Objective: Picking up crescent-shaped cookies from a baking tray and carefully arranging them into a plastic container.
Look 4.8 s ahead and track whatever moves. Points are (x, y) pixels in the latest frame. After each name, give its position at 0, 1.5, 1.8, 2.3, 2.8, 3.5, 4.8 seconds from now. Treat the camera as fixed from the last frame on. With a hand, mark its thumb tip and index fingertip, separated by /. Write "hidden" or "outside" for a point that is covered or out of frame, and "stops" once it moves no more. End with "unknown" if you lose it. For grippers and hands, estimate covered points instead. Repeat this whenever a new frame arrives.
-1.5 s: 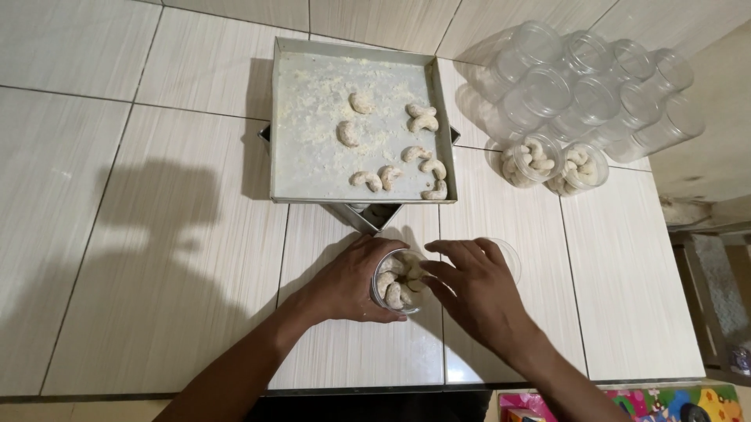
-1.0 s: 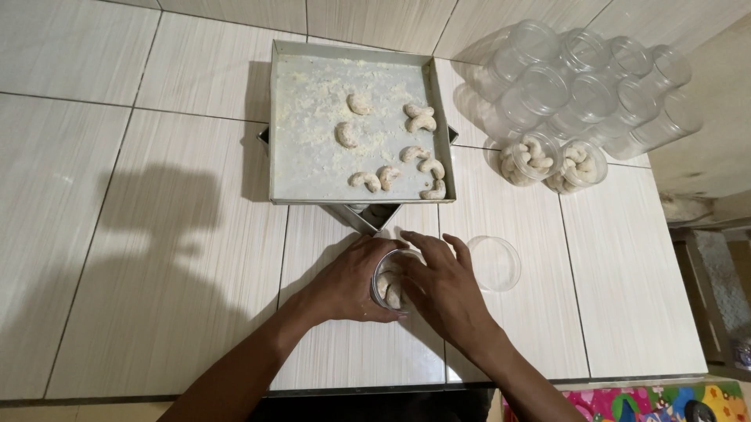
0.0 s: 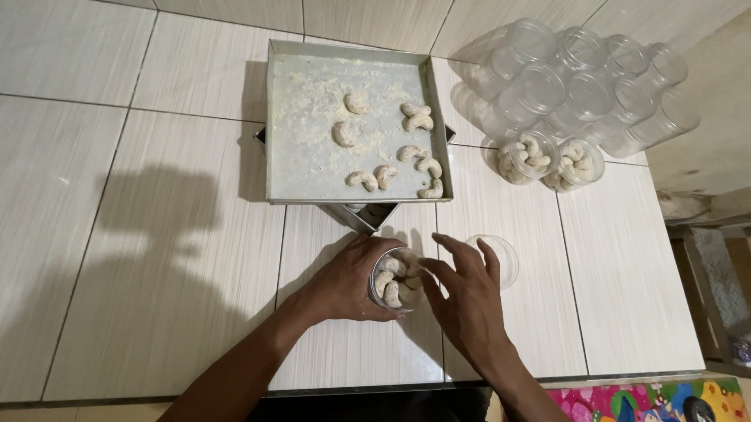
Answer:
right hand: (424, 280)/(421, 266) (425, 154)/(425, 89) (471, 206)/(468, 167) (462, 283)/(460, 244) (463, 282)/(464, 245) (462, 280)/(458, 243) (469, 279)/(459, 243)

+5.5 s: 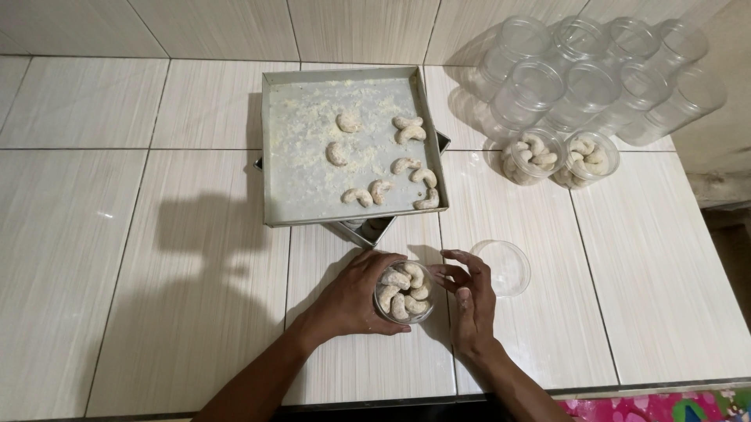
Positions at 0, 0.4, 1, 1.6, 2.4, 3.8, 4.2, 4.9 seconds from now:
clear round plastic lid: (500, 268) (500, 268) (500, 268) (501, 269) (399, 298) (397, 298) (395, 303) (401, 303)
right hand: (458, 287)/(453, 251) (463, 289)/(453, 252) (489, 276)/(545, 225) (477, 294)/(525, 233) (402, 334)/(398, 247) (366, 328)/(393, 241) (398, 343)/(383, 248) (423, 330)/(367, 283)

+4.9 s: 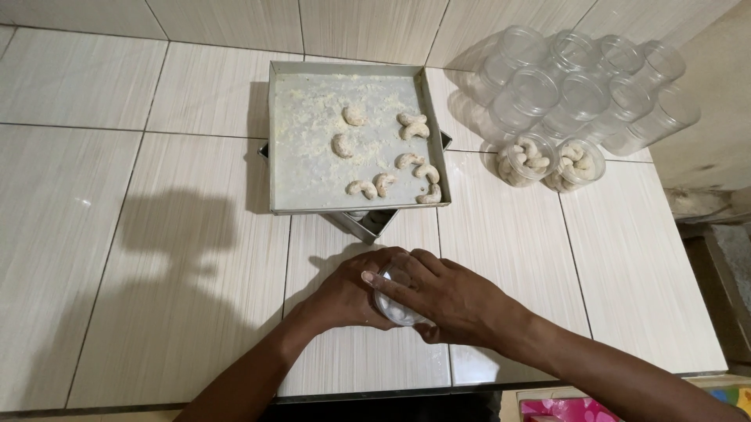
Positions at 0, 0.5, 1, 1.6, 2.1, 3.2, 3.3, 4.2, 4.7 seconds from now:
right hand: (420, 322)/(370, 274) (380, 318)/(390, 237) (432, 299)/(364, 283) (401, 328)/(370, 258) (380, 335)/(384, 240) (376, 321)/(387, 241) (374, 321)/(387, 238) (429, 310)/(361, 297) (426, 299)/(365, 286)

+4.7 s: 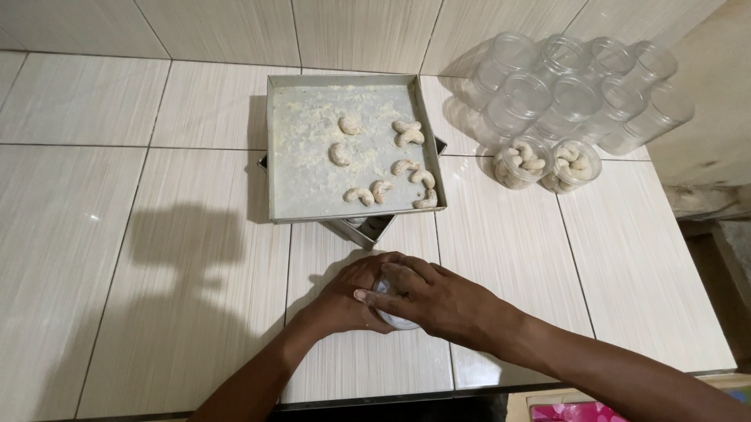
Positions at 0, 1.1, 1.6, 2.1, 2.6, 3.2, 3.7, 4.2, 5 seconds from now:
clear plastic jar filled with cookies: (400, 300) (431, 292) (575, 238) (628, 200) (634, 166) (628, 163) (620, 158) stops
clear round plastic lid: (402, 298) (434, 292) (582, 237) (635, 197) (640, 162) (633, 159) (625, 154) stops
clear plastic jar: (519, 103) (519, 103) (519, 103) (519, 103) (519, 103) (519, 103) (519, 103) (519, 103) (515, 195)
clear round plastic lid: (526, 94) (526, 94) (526, 94) (526, 94) (526, 94) (526, 94) (526, 94) (526, 94) (520, 198)
left hand: (389, 332)/(399, 262) (403, 335)/(407, 258) (407, 319)/(412, 271) (408, 314)/(411, 273) (407, 309)/(410, 275) (405, 308)/(408, 274) (406, 306)/(408, 274) (402, 305)/(406, 272) (397, 297)/(399, 261)
right hand: (423, 304)/(361, 293) (425, 331)/(443, 246) (547, 258)/(616, 194) (602, 214)/(679, 167) (613, 184)/(680, 135) (605, 184)/(669, 137) (620, 119)/(678, 72) (498, 121)/(553, 53) (494, 229)/(521, 148)

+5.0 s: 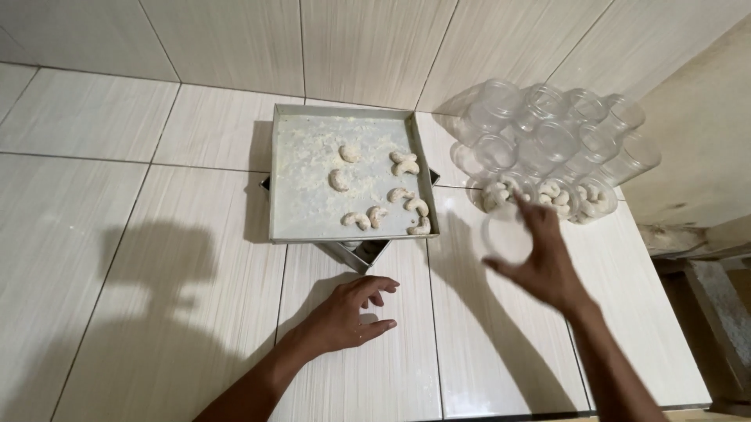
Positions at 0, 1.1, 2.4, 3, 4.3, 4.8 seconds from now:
clear plastic jar: (505, 232) (374, 316) (381, 324) stops
clear round plastic lid: (509, 234) (377, 318) (386, 328) stops
left hand: (389, 327)/(393, 290) (371, 361)/(387, 282) (374, 366)/(399, 295) (373, 358)/(389, 305) (375, 360)/(399, 292) (374, 366)/(402, 293)
right hand: (485, 263)/(511, 189) (348, 350)/(380, 280) (366, 356)/(397, 274) (399, 355)/(350, 346) (404, 348)/(359, 346) (361, 367)/(395, 277)

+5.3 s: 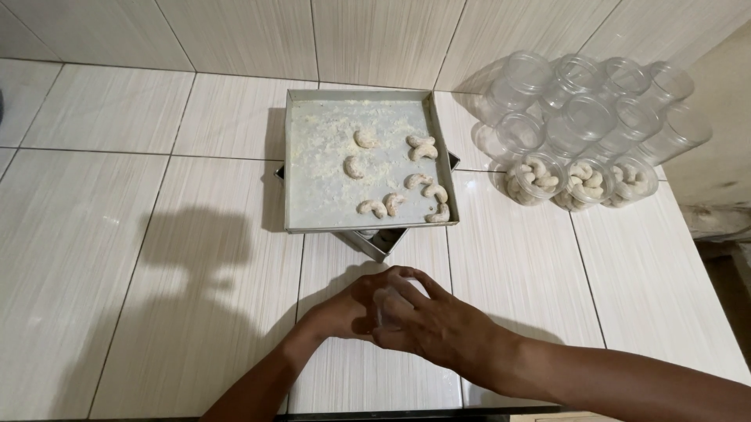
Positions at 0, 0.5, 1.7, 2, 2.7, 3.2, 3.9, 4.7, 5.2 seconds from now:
clear plastic jar: (394, 307) (396, 309) (389, 307) (386, 312) (387, 306) (386, 308) (383, 309) stops
clear round plastic lid: (401, 308) (414, 320) (537, 299) stops
crescent-shaped cookie: (372, 206) (372, 206) (372, 206) (372, 206) (372, 206) (371, 209) (384, 225) (379, 283) (376, 314)
left hand: (390, 337)/(412, 274) (392, 352)/(415, 278) (383, 351)/(390, 276) (380, 351)/(384, 279) (384, 348)/(382, 278) (372, 341)/(385, 275) (372, 343)/(381, 276) stops
right hand: (429, 329)/(365, 331) (454, 335)/(394, 327) (431, 316)/(423, 283) (410, 309)/(413, 286) (412, 301)/(413, 278) (390, 214)/(390, 203) (389, 234)/(386, 216) (382, 311)/(377, 318) (400, 290)/(387, 283)

